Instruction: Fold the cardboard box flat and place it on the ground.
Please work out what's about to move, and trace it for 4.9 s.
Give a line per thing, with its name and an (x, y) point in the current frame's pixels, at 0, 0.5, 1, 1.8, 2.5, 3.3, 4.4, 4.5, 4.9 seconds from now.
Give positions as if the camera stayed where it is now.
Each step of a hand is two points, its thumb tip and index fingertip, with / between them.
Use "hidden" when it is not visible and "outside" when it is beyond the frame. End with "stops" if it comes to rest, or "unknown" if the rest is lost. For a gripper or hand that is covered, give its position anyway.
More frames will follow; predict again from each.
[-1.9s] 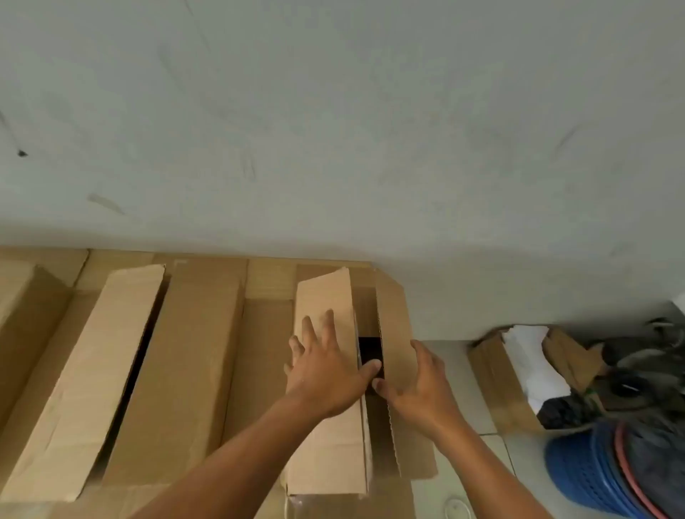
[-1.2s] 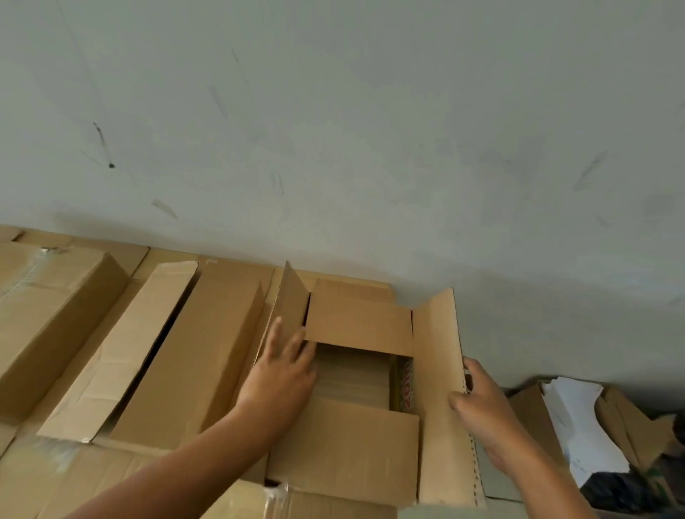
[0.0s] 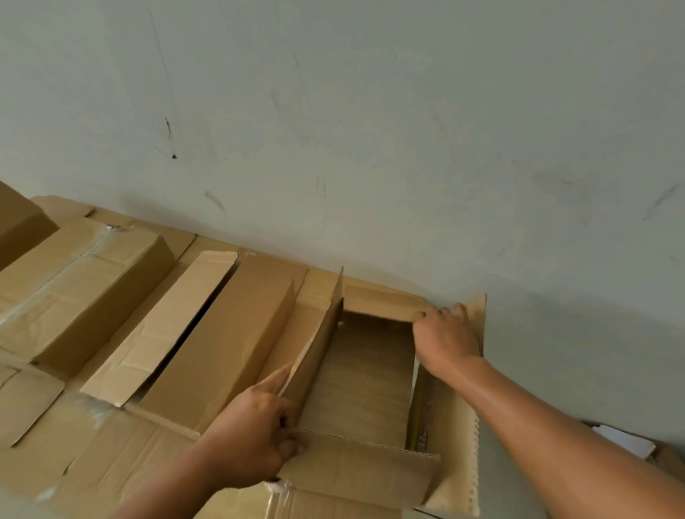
brown cardboard box: (369, 396) (383, 396) (389, 404) (383, 460) (386, 411) (358, 393) (355, 408) (352, 407) (351, 415)
left hand: (307, 449)/(285, 439) (295, 452)/(282, 443) (355, 449)/(350, 351) outside/(404, 482) (323, 350)/(334, 364) (306, 375)/(296, 353) (355, 386)/(353, 352) (344, 388)/(341, 353) (306, 398)/(277, 366)
right hand: (432, 339)/(425, 324) (470, 314)/(524, 297) (431, 406)/(475, 378) (424, 461)/(436, 434) (519, 518)/(516, 455) (422, 439)/(416, 422) (380, 401)/(404, 377) (393, 413)/(421, 391) (418, 429)/(420, 424)

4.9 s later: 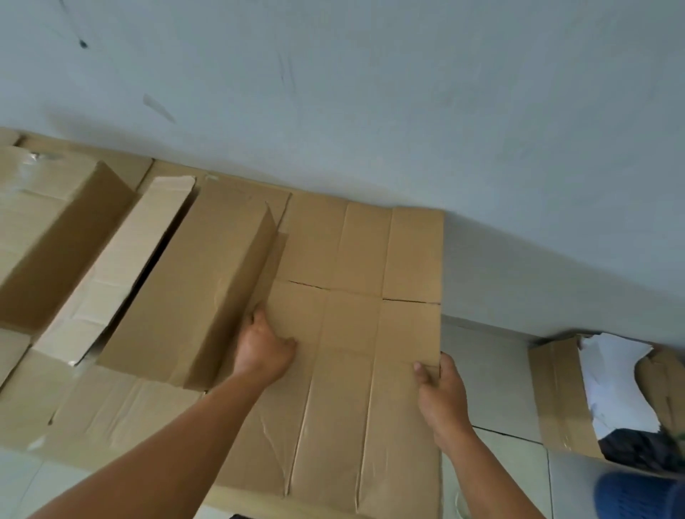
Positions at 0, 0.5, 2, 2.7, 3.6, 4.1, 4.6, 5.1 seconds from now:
brown cardboard box: (345, 351) (359, 351) outside outside outside outside (17, 285) (20, 291)
left hand: (294, 336)/(260, 304) (282, 323)/(282, 317) outside outside outside outside outside outside
right hand: (418, 361)/(420, 355) (439, 369)/(439, 357) outside outside outside (9, 292)/(5, 288) (28, 296)/(22, 295) (27, 297)/(53, 291)

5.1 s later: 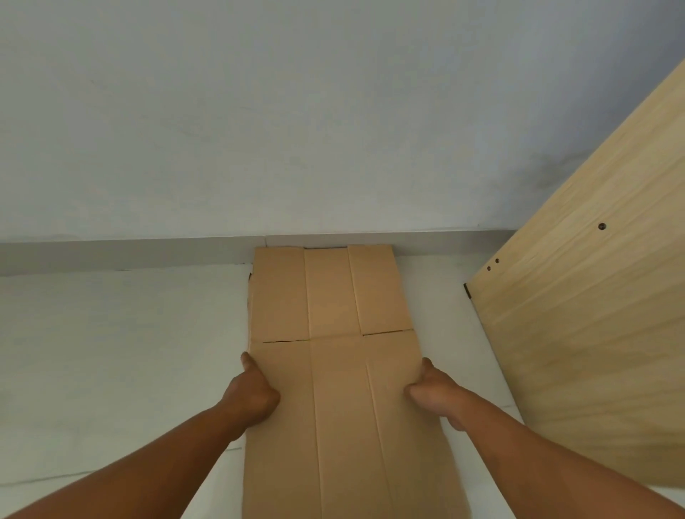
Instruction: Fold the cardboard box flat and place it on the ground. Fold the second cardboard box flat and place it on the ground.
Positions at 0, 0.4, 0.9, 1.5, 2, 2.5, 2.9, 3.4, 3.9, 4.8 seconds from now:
brown cardboard box: (340, 385) (342, 390) (342, 388) (418, 376) (418, 376) (418, 376) hidden hidden hidden hidden
left hand: (271, 389)/(241, 345) (308, 401)/(298, 331) (303, 409)/(303, 348) (362, 370)/(327, 230) unknown
right hand: (410, 385)/(425, 355) (375, 406)/(369, 339) (369, 418)/(355, 353) (556, 420)/(515, 390) unknown

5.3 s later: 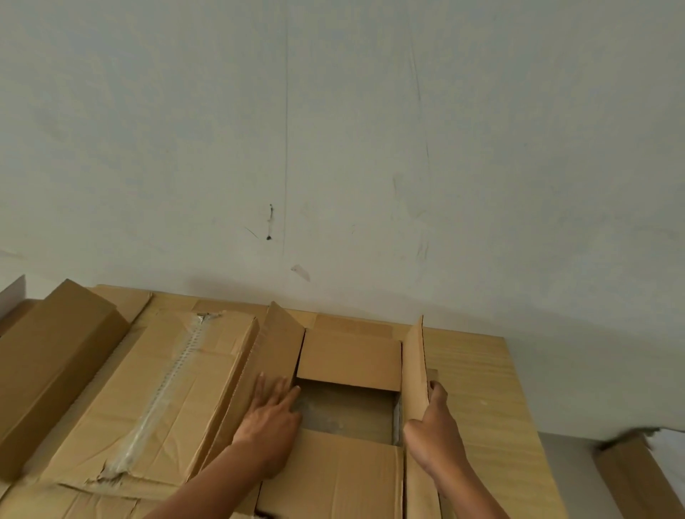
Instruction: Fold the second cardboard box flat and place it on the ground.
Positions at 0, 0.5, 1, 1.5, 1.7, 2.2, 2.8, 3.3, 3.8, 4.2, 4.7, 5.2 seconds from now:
brown cardboard box: (340, 415) (340, 427) (339, 429) (346, 416) (347, 415) (353, 419) (358, 416) (398, 433) (418, 464) (400, 437) (387, 447) (377, 454)
left hand: (281, 434)/(298, 408) (299, 441)/(277, 394) (291, 434)/(282, 370) (276, 442)/(280, 351) (273, 442)/(271, 355) (297, 442)/(286, 361) (284, 461)/(315, 368) (371, 501)/(422, 428) (423, 488)/(422, 435) (332, 380)/(330, 386) (311, 416)/(311, 387) (326, 414)/(311, 390)
right hand: (414, 427)/(436, 376) (403, 420)/(423, 355) (375, 429)/(352, 386) (381, 351)/(382, 303) (389, 343)/(401, 305) (398, 369)/(403, 311) (420, 308)/(458, 287) (419, 385)/(426, 378) (464, 443)/(456, 407) (515, 481)/(497, 417) (469, 460)/(466, 420) (448, 448)/(444, 432)

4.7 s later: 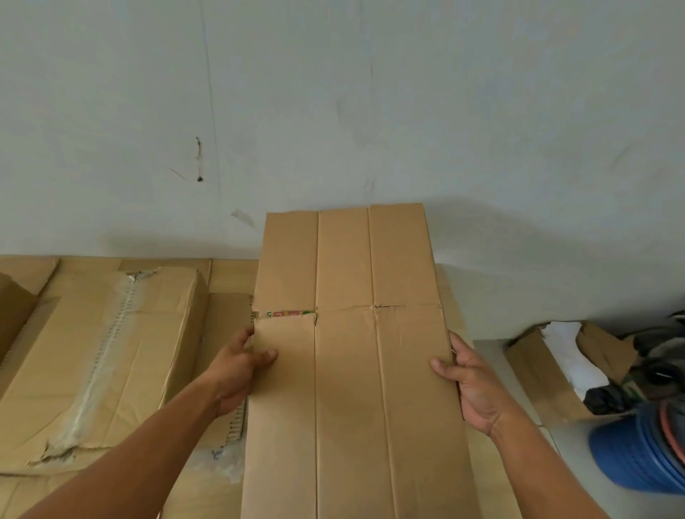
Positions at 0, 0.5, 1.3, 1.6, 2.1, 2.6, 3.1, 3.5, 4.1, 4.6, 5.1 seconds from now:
brown cardboard box: (351, 369) (345, 369) (343, 360) (342, 362) (342, 370) (345, 374) (348, 379) (344, 381) outside outside outside
left hand: (277, 354)/(273, 329) (289, 352)/(271, 334) (342, 345)/(323, 320) (340, 347)/(321, 319) (311, 366)/(287, 337) (301, 385)/(265, 378) (295, 393)/(266, 381) (280, 390)/(269, 379) outside outside outside
right hand: (426, 363)/(421, 332) (403, 361)/(399, 349) (350, 349)/(360, 324) (349, 352)/(359, 325) (373, 354)/(383, 323) (395, 357)/(403, 348) (401, 359)/(406, 337) (402, 353)/(407, 328) outside/(347, 444) outside outside

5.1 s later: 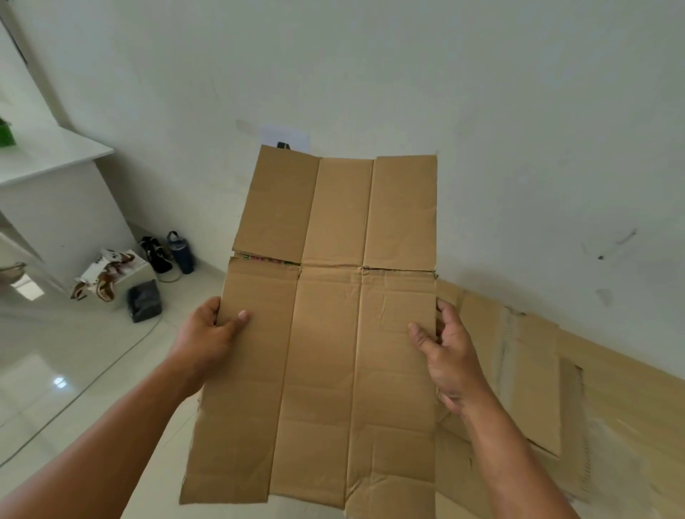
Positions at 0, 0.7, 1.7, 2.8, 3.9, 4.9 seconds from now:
brown cardboard box: (324, 326) (176, 277) (244, 337) (258, 358) (259, 358) (173, 281)
left hand: (250, 307)/(246, 301) (136, 254)/(146, 254) (218, 330)/(220, 331) (238, 352)/(244, 344) (250, 361)/(262, 342) (209, 273)/(231, 267)
right hand: (410, 326)/(417, 299) (249, 295)/(258, 276) (269, 363)/(273, 353) (283, 371)/(299, 368) (264, 369)/(279, 353) (214, 330)/(234, 332)

